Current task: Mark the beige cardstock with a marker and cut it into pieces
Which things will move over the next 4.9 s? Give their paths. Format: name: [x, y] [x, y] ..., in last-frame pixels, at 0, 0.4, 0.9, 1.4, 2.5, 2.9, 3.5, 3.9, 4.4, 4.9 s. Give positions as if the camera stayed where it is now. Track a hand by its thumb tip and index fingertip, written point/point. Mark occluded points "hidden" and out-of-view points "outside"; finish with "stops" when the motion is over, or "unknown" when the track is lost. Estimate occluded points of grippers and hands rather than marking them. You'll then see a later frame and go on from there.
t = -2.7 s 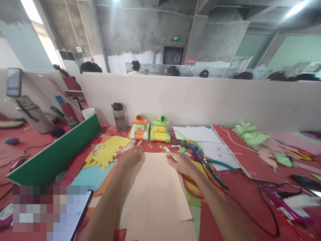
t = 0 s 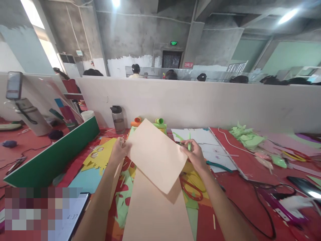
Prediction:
beige cardstock sheet: [156, 155] [153, 164] [145, 168] hidden [143, 165] stops
light green marker: [189, 145] [174, 149] [164, 160] [167, 159] [165, 177] [165, 177] [165, 179] [166, 182] [165, 177] [164, 173]
left hand: [131, 143]/[123, 145] [131, 143]/[122, 145] [131, 146]/[130, 147] unknown
right hand: [182, 147]/[186, 145] [170, 159]/[173, 157] [162, 168]/[164, 167] [162, 161]/[158, 161] [162, 180]/[160, 181] [162, 180]/[160, 181] [163, 183]/[161, 183] [163, 186]/[162, 186] [162, 181]/[162, 181] [161, 176]/[162, 177]

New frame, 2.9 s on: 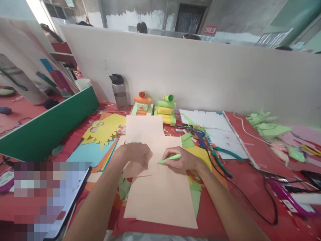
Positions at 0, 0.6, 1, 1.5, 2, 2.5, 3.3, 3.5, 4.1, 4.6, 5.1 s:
light green marker: [170, 159] [170, 161] [170, 164] [169, 159] [169, 155] [169, 154] [169, 151] [168, 148] [167, 146] [165, 143] [165, 143]
right hand: [167, 162]/[164, 162] [167, 164]/[165, 164] [167, 168]/[165, 167] [166, 162]/[166, 162] [165, 158]/[166, 158] [164, 156]/[165, 156] [163, 152]/[165, 153] [163, 149]/[164, 150] [163, 146]/[163, 147] [161, 143]/[160, 142] [161, 143]/[161, 143]

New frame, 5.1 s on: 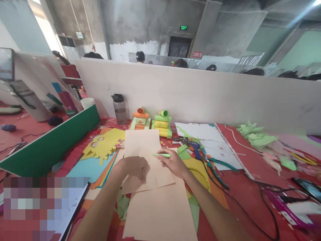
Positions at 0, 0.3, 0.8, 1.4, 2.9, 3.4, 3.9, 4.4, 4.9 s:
light green marker: [162, 155] [162, 157] [164, 162] [165, 170] [165, 172] [166, 167] [165, 163] [170, 155] [169, 155]
left hand: [143, 184]/[140, 171] [143, 184]/[140, 171] [144, 184]/[140, 171] [144, 184]/[141, 173] [144, 183]/[140, 173] [144, 183]/[141, 174] [143, 184]/[141, 175] [152, 165]/[146, 167] [151, 161]/[152, 163]
right hand: [158, 155]/[158, 155] [159, 156]/[159, 158] [159, 161]/[162, 164] [161, 172]/[164, 176] [161, 174]/[164, 177] [161, 169]/[164, 171] [161, 163]/[163, 166] [167, 156]/[169, 156] [167, 154]/[165, 155]

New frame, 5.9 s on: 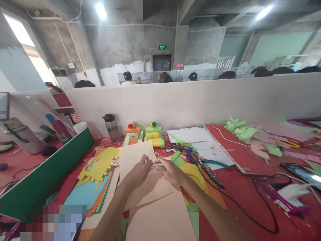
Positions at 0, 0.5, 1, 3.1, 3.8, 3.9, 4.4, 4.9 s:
beige cardstock sheet: [142, 173] [142, 174] [143, 174] [167, 141] [143, 131] [143, 131] [141, 133] [145, 133]
light green marker: [159, 165] [164, 156] [164, 156] hidden hidden hidden hidden hidden
red and yellow scissors: [188, 193] [188, 193] [188, 193] [184, 159] [174, 156] [173, 156] [167, 165] [165, 164]
left hand: [151, 166]/[153, 168] [127, 157]/[125, 153] [124, 161]/[122, 153] [137, 151]/[127, 139] [136, 151]/[132, 142] [134, 151]/[131, 142] [133, 150]/[129, 142] [135, 152]/[132, 143]
right hand: [155, 166]/[154, 166] [170, 157]/[166, 153] [186, 186]/[175, 168] [177, 147]/[179, 142] [168, 151]/[169, 151] [168, 152]/[168, 152] [162, 164]/[166, 170] [158, 162]/[162, 168]

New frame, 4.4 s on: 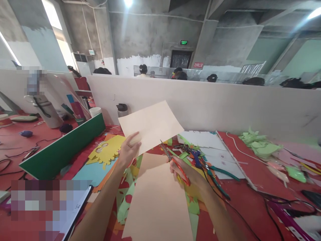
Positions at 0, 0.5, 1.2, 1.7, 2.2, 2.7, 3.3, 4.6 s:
beige cardstock sheet: [151, 127] [155, 127] [156, 128] [155, 128] [156, 129] [156, 129] [159, 130] [160, 132]
left hand: [142, 142]/[139, 133] [144, 144]/[142, 134] [145, 144]/[143, 135] [145, 143]/[143, 135] [145, 144]/[144, 135] [146, 144]/[144, 136] [146, 145]/[145, 136] [147, 146]/[147, 137]
right hand: [169, 161]/[172, 167] [167, 158]/[168, 164] [166, 157]/[169, 163] [164, 159]/[166, 163] [164, 160]/[167, 162] [164, 158]/[166, 162] [166, 156]/[165, 160] [164, 156]/[165, 159]

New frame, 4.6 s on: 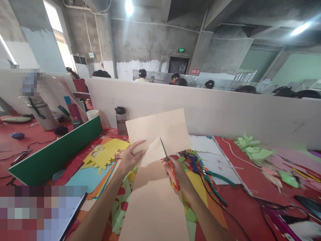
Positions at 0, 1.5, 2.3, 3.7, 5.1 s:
beige cardstock sheet: [158, 136] [161, 139] [163, 140] [163, 146] [162, 150]
red and yellow scissors: [170, 164] [171, 164] [172, 163] [175, 160] [178, 159]
left hand: [145, 150]/[145, 141] [148, 154]/[148, 144] [149, 155]/[150, 145] [152, 159]/[153, 149] [153, 161]/[155, 152]
right hand: [162, 160]/[163, 164] [164, 160]/[166, 166] [165, 157]/[168, 166] [168, 156]/[171, 163] [172, 156]/[173, 161]

